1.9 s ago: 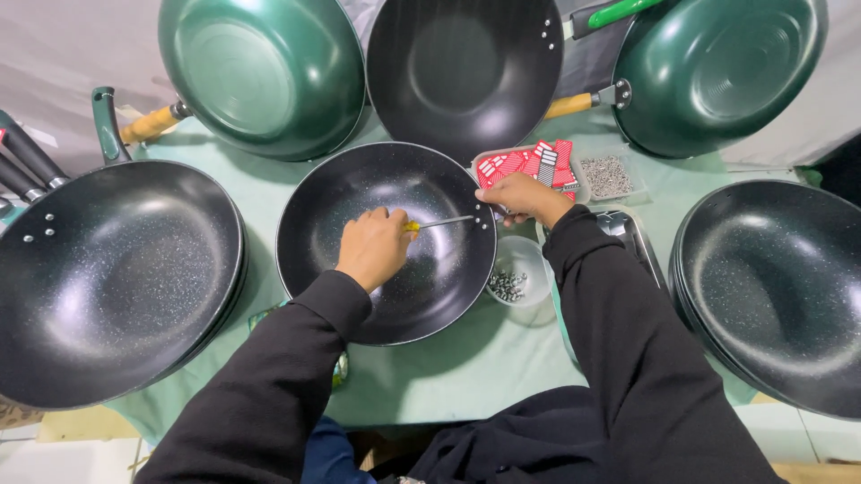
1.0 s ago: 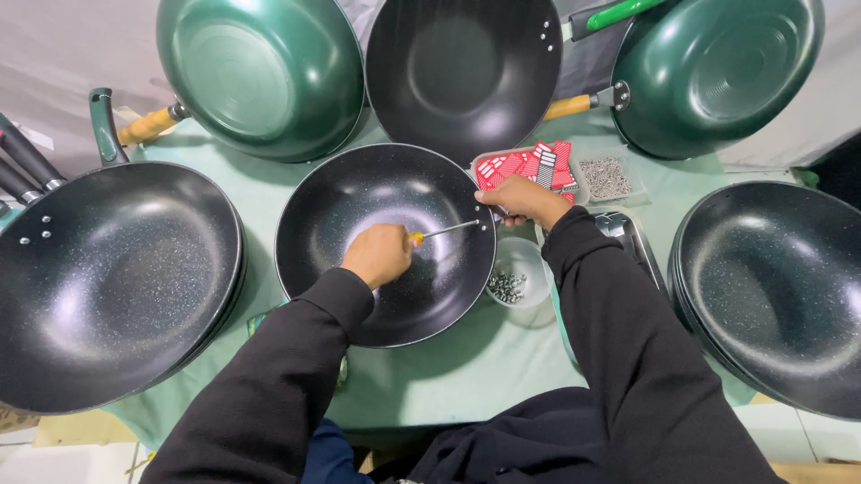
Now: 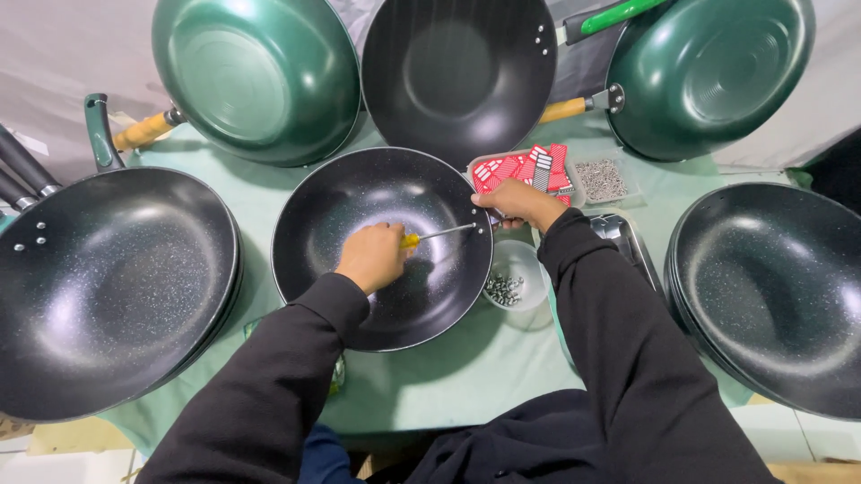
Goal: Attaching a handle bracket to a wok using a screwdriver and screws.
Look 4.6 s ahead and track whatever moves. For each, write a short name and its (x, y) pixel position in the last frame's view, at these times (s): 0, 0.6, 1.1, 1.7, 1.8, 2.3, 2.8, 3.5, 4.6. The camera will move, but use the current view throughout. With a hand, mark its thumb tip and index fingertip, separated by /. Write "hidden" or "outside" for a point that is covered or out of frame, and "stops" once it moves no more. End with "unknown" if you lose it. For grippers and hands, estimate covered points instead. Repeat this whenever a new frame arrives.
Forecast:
left hand: (405, 256)/(397, 241) (404, 253)/(397, 237) (407, 254)/(396, 237) (406, 255)/(397, 238) (405, 254)/(396, 236) (406, 250)/(397, 233) (405, 253)/(396, 235) (405, 249)/(395, 232) (400, 241)/(395, 222)

